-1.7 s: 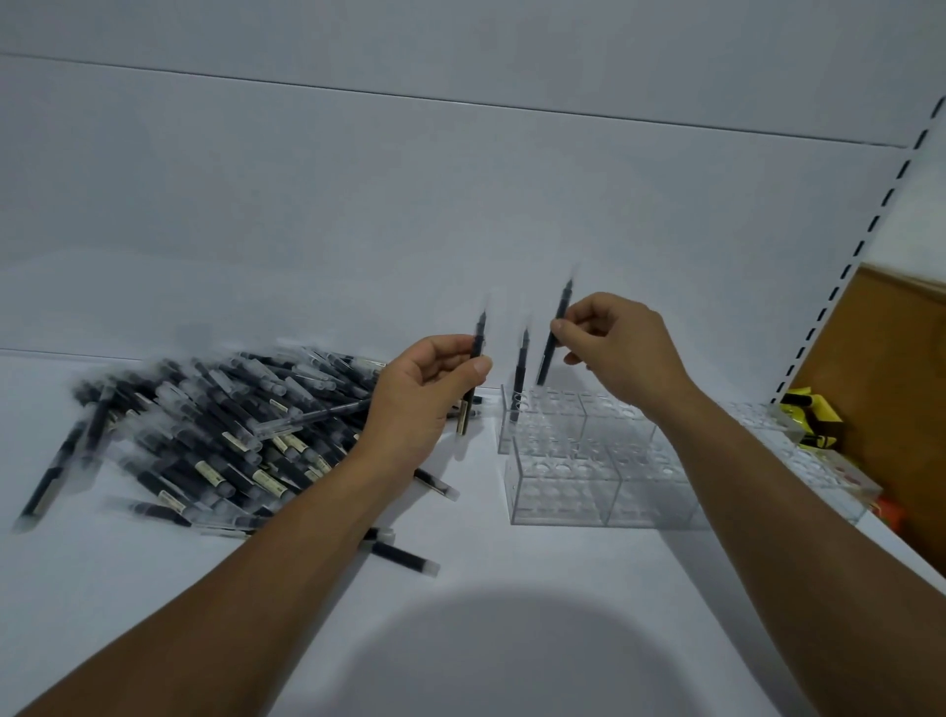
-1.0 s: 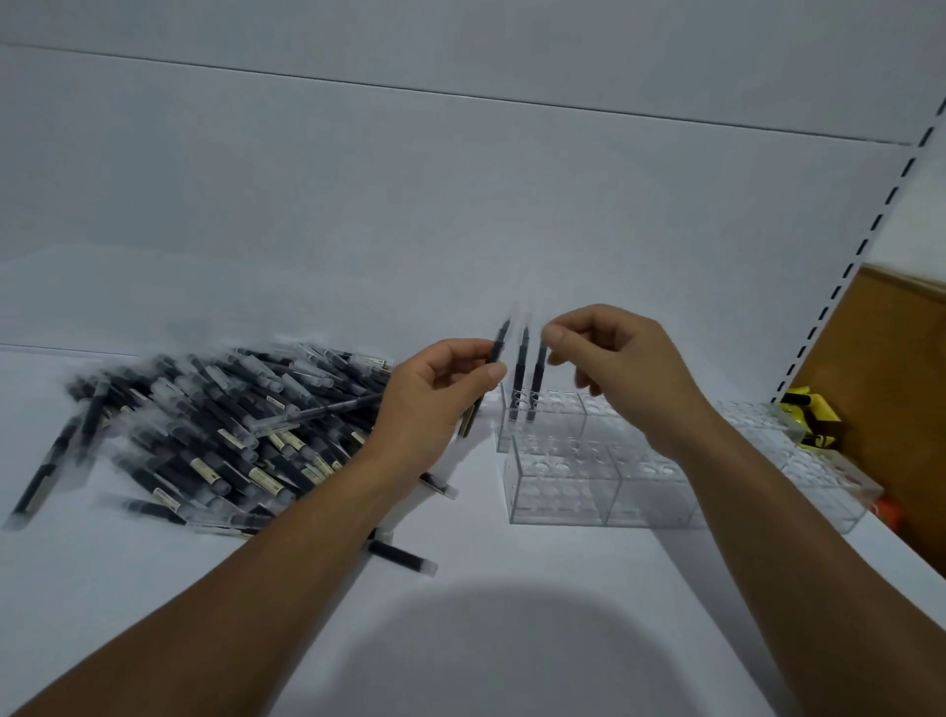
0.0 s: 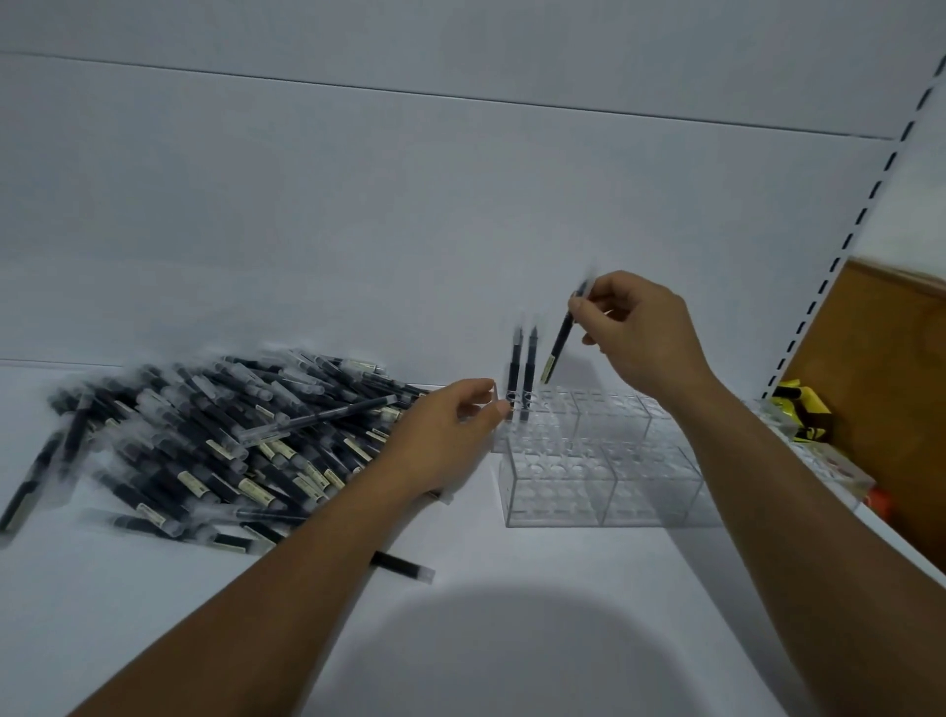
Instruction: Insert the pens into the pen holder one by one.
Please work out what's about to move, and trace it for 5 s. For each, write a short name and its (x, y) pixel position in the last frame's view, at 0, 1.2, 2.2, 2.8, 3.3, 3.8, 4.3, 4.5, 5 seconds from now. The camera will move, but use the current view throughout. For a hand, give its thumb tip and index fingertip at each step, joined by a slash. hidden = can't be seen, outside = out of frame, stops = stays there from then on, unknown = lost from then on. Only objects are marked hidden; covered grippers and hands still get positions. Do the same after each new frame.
black pen with clear cap: (566, 328) (551, 378) stops
black pen with clear cap: hidden (331, 544) (404, 439) (627, 326) (581, 342) (566, 371) (569, 382) stops
black pen with clear cap: hidden hidden hidden (533, 338) (534, 364) (542, 373) (544, 369) (559, 361) (551, 392)
black pen with clear cap: hidden hidden hidden (495, 344) (482, 376) (491, 390) (491, 385) (496, 392) (493, 380)
left hand: (505, 399)/(494, 380) (291, 499)/(310, 478) (332, 411)/(331, 387) (517, 355)/(507, 354) (512, 384)/(508, 380) (523, 392)/(519, 386) (527, 392)/(518, 386) (532, 393)/(524, 380) (535, 384)/(525, 349)
right hand: (573, 297)/(576, 304) (345, 556)/(367, 542) (396, 461)/(398, 445) (628, 324)/(632, 319) (574, 338)/(586, 341) (559, 360)/(575, 373) (552, 371)/(548, 362) (558, 348)/(554, 352) (545, 401)/(539, 393)

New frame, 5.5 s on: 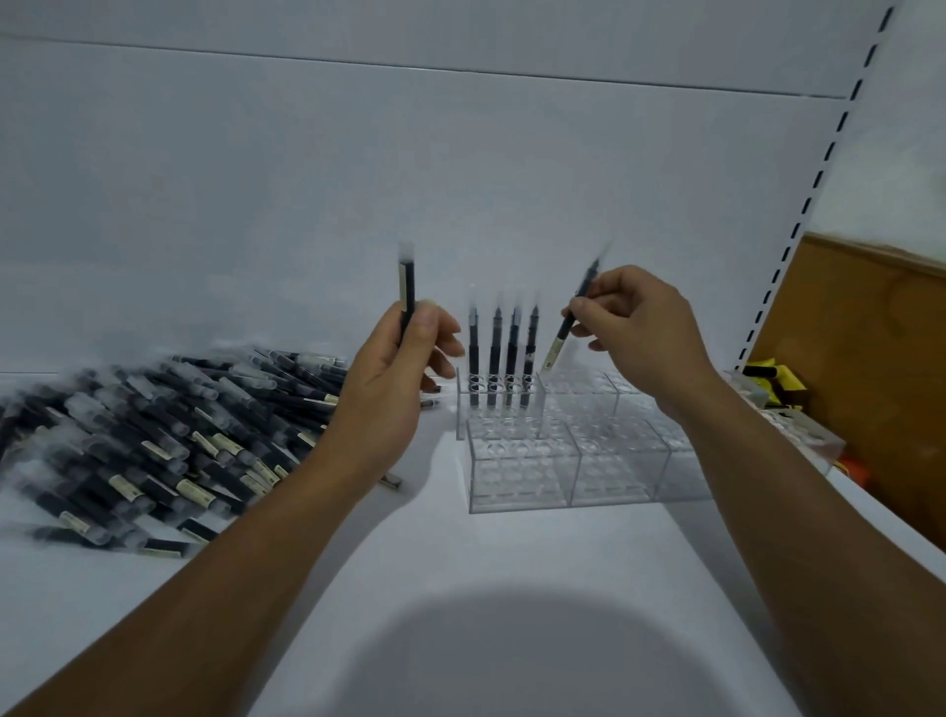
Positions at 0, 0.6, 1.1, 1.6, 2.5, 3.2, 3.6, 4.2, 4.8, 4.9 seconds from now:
black pen with clear cap: (573, 313) (549, 358) stops
black pen with clear cap: (406, 303) (401, 320) (423, 311) (666, 258) (566, 357) stops
black pen with clear cap: hidden hidden hidden hidden hidden hidden hidden hidden (3, 355) (18, 333)
black pen with clear cap: hidden hidden hidden hidden hidden hidden outside outside outside (12, 416)
left hand: (426, 306)/(457, 331) (401, 295)/(444, 265) (421, 282)/(447, 242) (492, 387)/(498, 375) (501, 414)/(490, 374) (139, 410)/(147, 396) outside outside (29, 410)/(34, 386) (32, 397)/(44, 371)
right hand: (574, 300)/(582, 297) (540, 342)/(558, 342) (474, 366)/(470, 357) (706, 209)/(701, 224) (555, 333)/(570, 338) (200, 473)/(231, 443) (123, 499)/(152, 470) (181, 446)/(189, 438) (193, 456)/(196, 473) (190, 459)/(198, 476)

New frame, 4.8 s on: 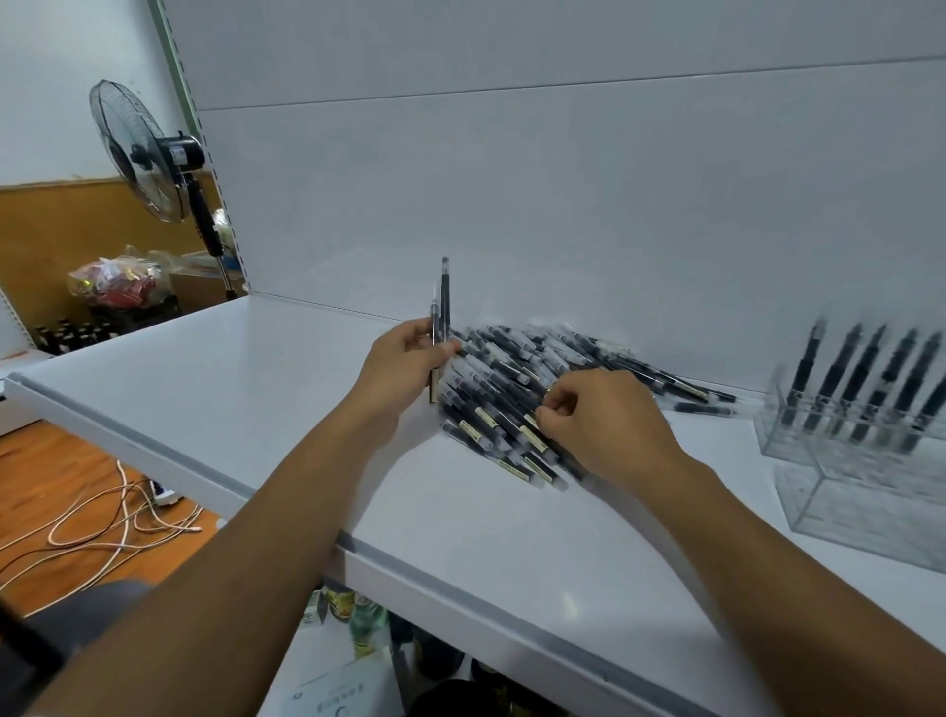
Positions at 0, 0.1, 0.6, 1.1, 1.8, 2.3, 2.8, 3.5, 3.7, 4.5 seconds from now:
black pen with clear cap: hidden (549, 418) (676, 324) outside outside outside stops
black pen with clear cap: (445, 306) (458, 292) (631, 282) outside outside outside outside outside outside outside
black pen with clear cap: (435, 347) (445, 346) (596, 305) (854, 316) (864, 366) (855, 363) (856, 360) (886, 360) (882, 363) (924, 386)
left hand: (452, 345)/(453, 330) (458, 336)/(464, 320) (604, 307)/(621, 303) (866, 341)/(889, 331) (900, 395)/(925, 383) (894, 394)/(917, 378) (913, 393)/(924, 379) (897, 342)/(901, 365) (873, 364)/(901, 372) (901, 400)/(926, 373)
right hand: (543, 402)/(542, 415) (542, 404)/(545, 417) (670, 373)/(673, 370) outside outside outside outside outside outside outside

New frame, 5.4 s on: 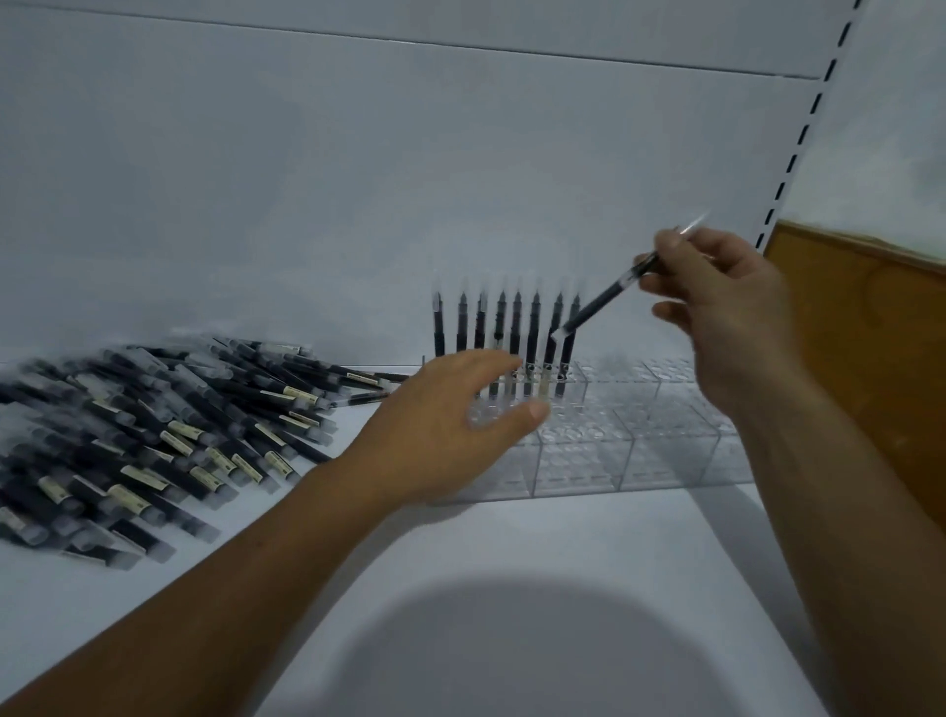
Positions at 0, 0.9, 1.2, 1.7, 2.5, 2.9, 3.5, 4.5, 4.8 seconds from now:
black pen with clear cap: (621, 284) (588, 344) stops
black pen with clear cap: hidden hidden hidden hidden hidden hidden (212, 485) (451, 261) (606, 254)
black pen with clear cap: hidden hidden hidden hidden hidden hidden (73, 526) (326, 304) (427, 290)
black pen with clear cap: hidden hidden hidden hidden hidden hidden hidden (303, 354) (408, 342)
left hand: (545, 405)/(529, 350) (528, 420)/(527, 380) (524, 398)/(520, 380) (291, 409)/(302, 388) outside/(87, 462) (10, 522)/(69, 481) (32, 527)/(81, 490) (327, 325)/(343, 290) (431, 307)/(441, 283)
right hand: (666, 235)/(660, 235) (577, 311)/(588, 310) (591, 311)/(601, 295) (352, 349)/(350, 322) (217, 464)/(209, 455) (206, 450)/(201, 450) (212, 416)/(196, 468) (447, 316)/(453, 314) (585, 289)/(585, 267)

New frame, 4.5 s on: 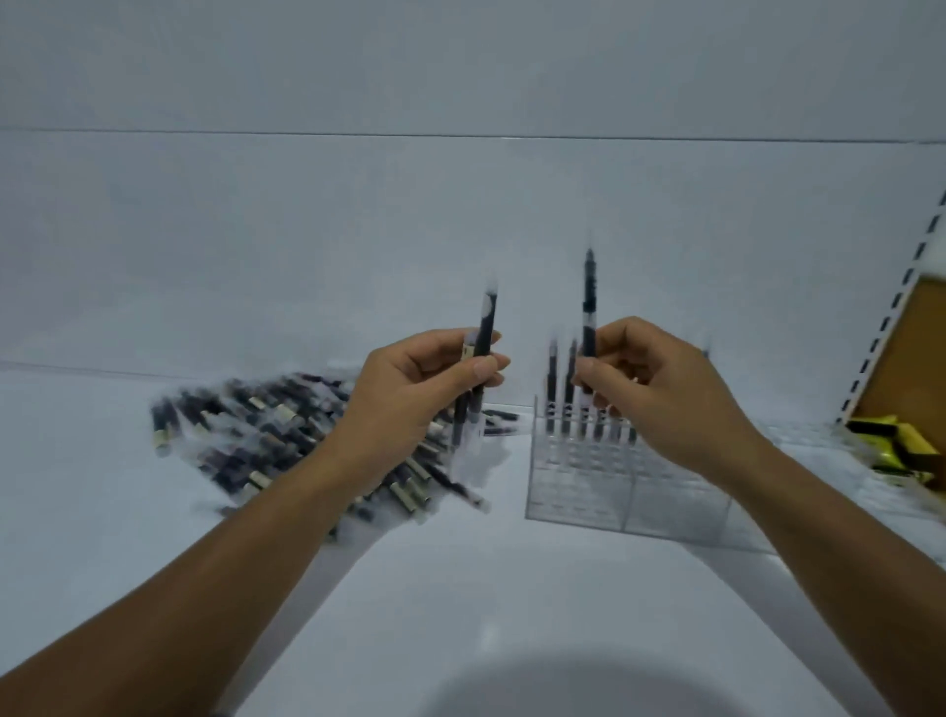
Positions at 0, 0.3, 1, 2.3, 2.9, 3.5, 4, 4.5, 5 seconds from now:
black pen with clear cap: (588, 318) (722, 313) (745, 353) (716, 396) stops
black pen with clear cap: (483, 349) (558, 340) (630, 325) (719, 346) (760, 335) (771, 356) (737, 397) stops
black pen with clear cap: (463, 387) (545, 382) (590, 358) (669, 352) (647, 348) (647, 346) (687, 351) (690, 337) (783, 328)
left hand: (485, 366)/(494, 338) (564, 354)/(570, 334) (608, 353)/(621, 343) (691, 352)/(699, 341) (653, 322)/(681, 334) (650, 315)/(684, 313) (675, 326)/(683, 320) (671, 337)/(669, 328) (697, 376)/(691, 357)
right hand: (575, 362)/(582, 361) (702, 343)/(702, 323) (733, 356)/(737, 354) (743, 345)/(739, 309) (759, 339)/(760, 325) (759, 358)/(775, 345) (731, 390)/(740, 388) (764, 353)/(745, 349) (844, 291)/(834, 303)

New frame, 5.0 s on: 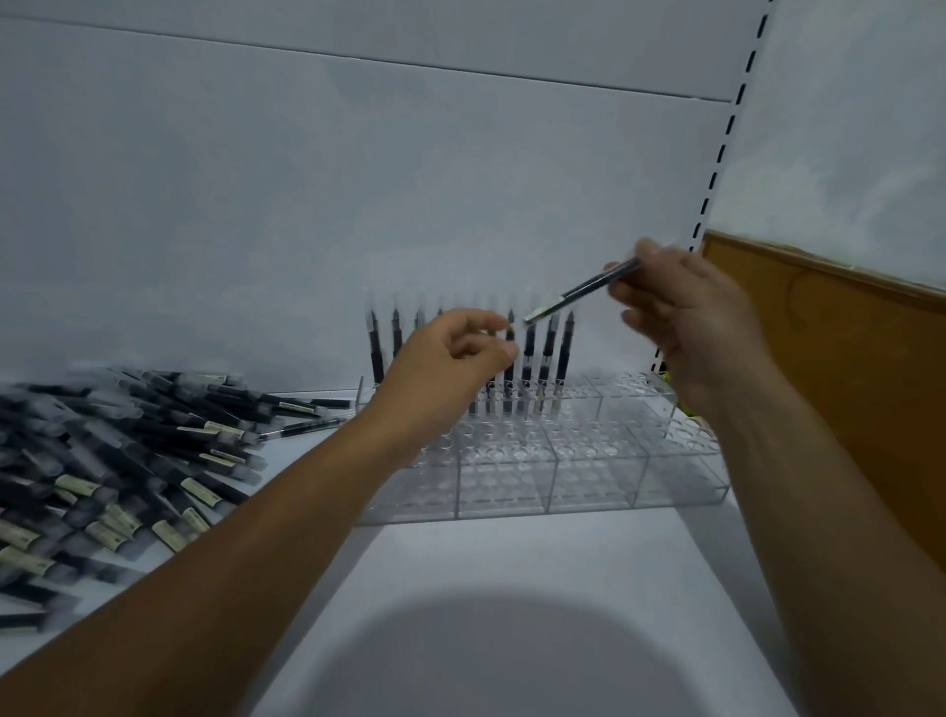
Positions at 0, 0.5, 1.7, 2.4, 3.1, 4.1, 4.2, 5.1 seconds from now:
black pen with clear cap: (591, 285) (603, 330) (575, 361) stops
black pen with clear cap: hidden hidden hidden hidden (207, 489) (246, 301) (246, 294) (255, 317)
small bunch of black pens: hidden hidden hidden hidden (145, 538) (212, 492) (211, 493) (170, 390)
left hand: (517, 343)/(512, 323) (550, 401)/(545, 384) (487, 405)/(475, 370) (88, 524)/(113, 473) (142, 540)/(196, 505) (215, 494)/(239, 481) (220, 490)/(234, 483) (191, 352)/(201, 331)
right hand: (642, 244)/(635, 257) (613, 282)/(622, 285) (571, 299)/(584, 268) (168, 463)/(189, 429) (184, 521)/(207, 479) (218, 306)/(203, 310) (220, 293)/(207, 316) (279, 306)/(222, 269)

